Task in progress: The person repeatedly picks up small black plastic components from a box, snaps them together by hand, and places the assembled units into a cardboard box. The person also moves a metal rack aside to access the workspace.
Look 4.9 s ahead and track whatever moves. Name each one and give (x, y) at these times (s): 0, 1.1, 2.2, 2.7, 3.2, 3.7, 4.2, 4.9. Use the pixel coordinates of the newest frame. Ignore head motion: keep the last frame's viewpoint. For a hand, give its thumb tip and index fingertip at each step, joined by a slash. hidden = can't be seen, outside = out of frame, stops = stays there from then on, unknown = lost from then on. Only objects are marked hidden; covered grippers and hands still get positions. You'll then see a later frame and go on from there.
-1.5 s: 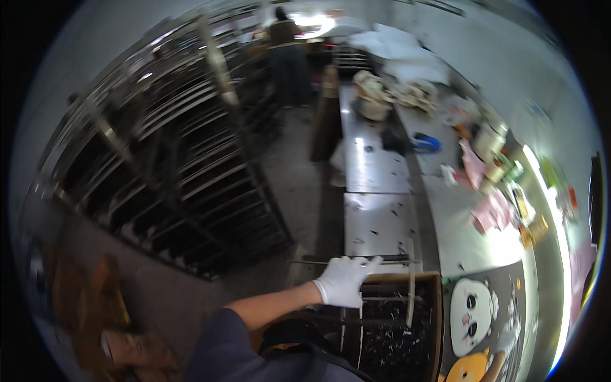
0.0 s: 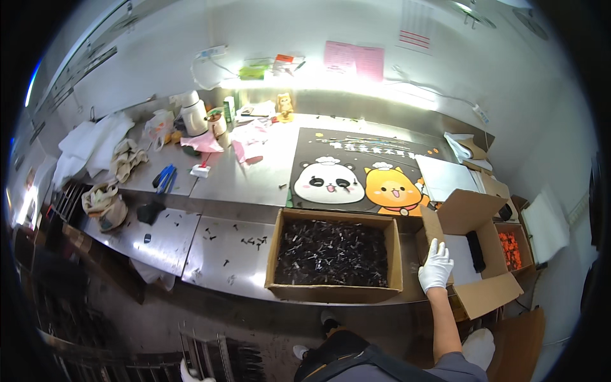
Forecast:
metal rack with black plastic pieces: (220, 361) (331, 179) (318, 165) stops
stack of black plastic pieces: hidden hidden hidden hidden (346, 192) (357, 204) (348, 204) (360, 208)
left hand: (204, 377)/(179, 357) (308, 168)/(325, 168) (335, 200)/(335, 180) (336, 199)/(334, 188) (331, 198)/(332, 190) (336, 200)/(340, 184) (336, 198)/(332, 190) (347, 184)/(348, 187)
right hand: (423, 268)/(438, 240) (371, 215)/(367, 208) (352, 200)/(353, 189) (351, 199)/(351, 188) (350, 196)/(350, 189) (355, 198)/(349, 204) (341, 202)/(343, 199) (352, 205)/(353, 203)

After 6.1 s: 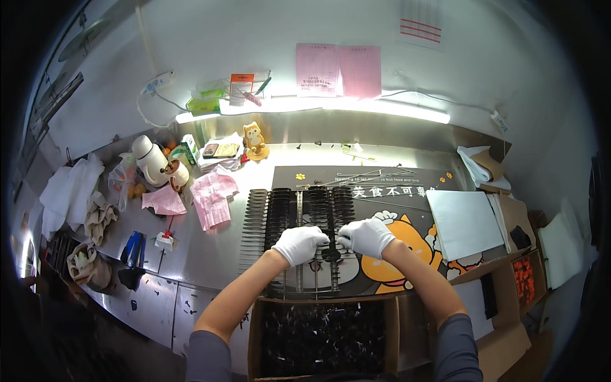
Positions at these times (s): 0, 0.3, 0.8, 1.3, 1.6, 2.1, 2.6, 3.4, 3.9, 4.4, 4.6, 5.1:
stack of black plastic pieces: (344, 239) (346, 246) (346, 249) (340, 269) (334, 264) (332, 314) (331, 330) (350, 211) (342, 223) (339, 233) (346, 241) (337, 310)
stack of black plastic pieces: hidden hidden hidden (318, 255) (324, 237) (322, 315) (319, 329) hidden hidden hidden hidden (319, 315)
left hand: (316, 242)/(325, 239) (332, 259)/(329, 242) (330, 258)/(328, 251) (332, 250)/(330, 255) (330, 240)/(323, 231) (330, 316)/(328, 314) (325, 340)/(330, 313) (317, 217)/(326, 217) (325, 232)/(326, 221) (328, 237)/(328, 232) (335, 229)/(333, 223) (331, 315)/(329, 311)
right hand: (339, 242)/(344, 236) (344, 260)/(342, 242) (337, 252)/(337, 254) (329, 270)/(329, 265) (327, 265)/(328, 258) (333, 318)/(333, 314) (325, 331)/(330, 326) (344, 214)/(347, 211) (339, 236)/(336, 219) (333, 234)/(335, 230) (340, 238)/(337, 233) (335, 323)/(328, 316)

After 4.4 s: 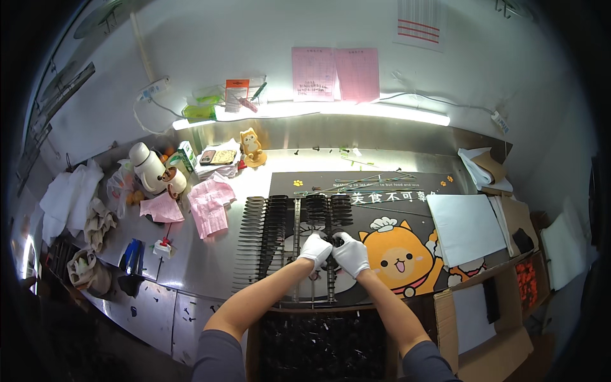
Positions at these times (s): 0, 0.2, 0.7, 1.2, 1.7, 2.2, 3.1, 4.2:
stack of black plastic pieces: (338, 243) (345, 251) (336, 321) (340, 334) (350, 329) (351, 334) (497, 326) (459, 335)
stack of black plastic pieces: hidden hidden (318, 325) (318, 336) (334, 340) (333, 345) (394, 334) hidden
left hand: (327, 247)/(327, 242) (334, 239)/(332, 232) (329, 326)/(327, 322) (329, 339)/(321, 334) (340, 352)/(336, 342) (344, 349)/(348, 343) (401, 337)/(408, 328) (438, 336)/(449, 309)
right hand: (332, 244)/(335, 239) (339, 248)/(336, 243) (334, 334)/(326, 327) (337, 344)/(336, 333) (343, 338)/(342, 328) (343, 340)/(339, 327) (501, 322)/(502, 319) (460, 343)/(458, 331)

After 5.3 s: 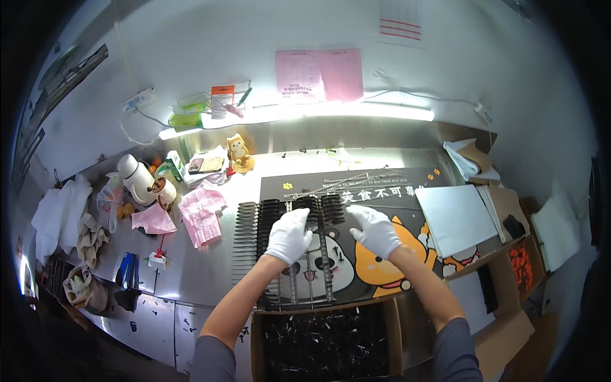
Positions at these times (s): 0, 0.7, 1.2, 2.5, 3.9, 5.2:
stack of black plastic pieces: hidden hidden (326, 220) (339, 328) (338, 347) (361, 325)
stack of black plastic pieces: hidden hidden hidden (318, 330) (323, 345) (323, 334)
left hand: (307, 236)/(304, 216) (306, 227)/(303, 222) (310, 229)/(306, 225) (329, 332)/(330, 339) (332, 348)/(327, 345) (331, 340)/(334, 330)
right hand: (354, 232)/(352, 213) (325, 225)/(323, 216) (319, 224)/(319, 226) (340, 330)/(343, 326) (333, 353)/(335, 351) (351, 327)/(350, 326)

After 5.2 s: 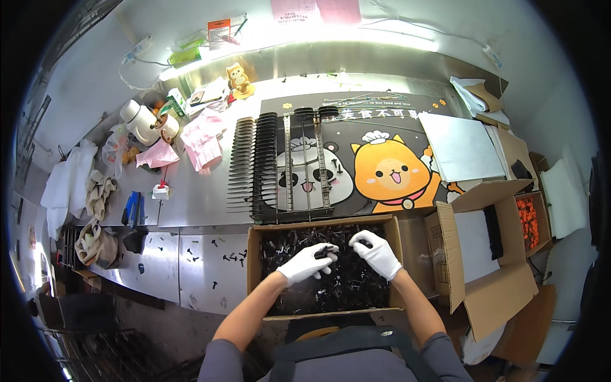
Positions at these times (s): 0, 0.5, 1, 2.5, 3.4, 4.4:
stack of black plastic pieces: (364, 244) hidden hidden (341, 118) (342, 198) (321, 235)
stack of black plastic pieces: (324, 253) hidden hidden hidden (322, 199) (218, 216)
left hand: (332, 259)/(336, 250) (327, 263)/(327, 244) (321, 248)/(322, 241) (317, 124)/(316, 119) (327, 197)/(324, 192) (229, 212)/(232, 206)
right hand: (353, 246)/(352, 244) (327, 257)/(333, 257) (335, 265)/(337, 264) (334, 117)/(330, 116) (332, 206)/(330, 212) (311, 244)/(307, 238)

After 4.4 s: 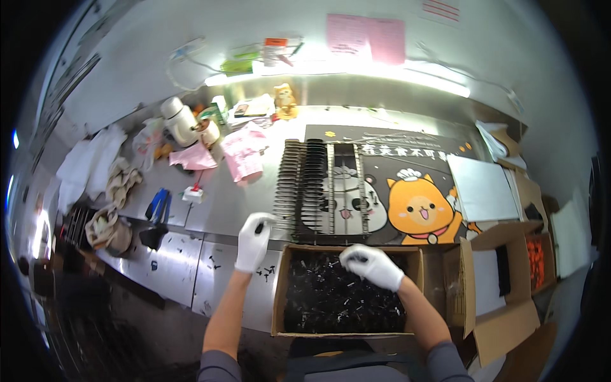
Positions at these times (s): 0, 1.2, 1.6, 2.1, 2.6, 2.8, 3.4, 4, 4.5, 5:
stack of black plastic pieces: (357, 259) (314, 225) (315, 227) (326, 248) (344, 279) (343, 280) (384, 263) (510, 292) (504, 292) (501, 291)
stack of black plastic pieces: (259, 228) (305, 227) (306, 229) (311, 254) (326, 275) (332, 273) (354, 266) (443, 268) (427, 244) (416, 247)
left hand: (270, 226)/(275, 221) (302, 233)/(302, 221) (304, 233)/(303, 221) (317, 259)/(317, 250) (335, 281)/(332, 277) (341, 275)/(336, 279) (367, 268)/(364, 264) (449, 274)/(459, 264) (432, 247)/(437, 242) (422, 250)/(426, 245)
right hand: (347, 266)/(344, 260) (313, 234)/(317, 219) (316, 233)/(324, 229) (320, 259)/(316, 257) (338, 287)/(340, 278) (341, 284)/(346, 278) (373, 261)/(390, 246) (519, 286)/(519, 286) (501, 292)/(510, 292) (494, 293)/(506, 290)

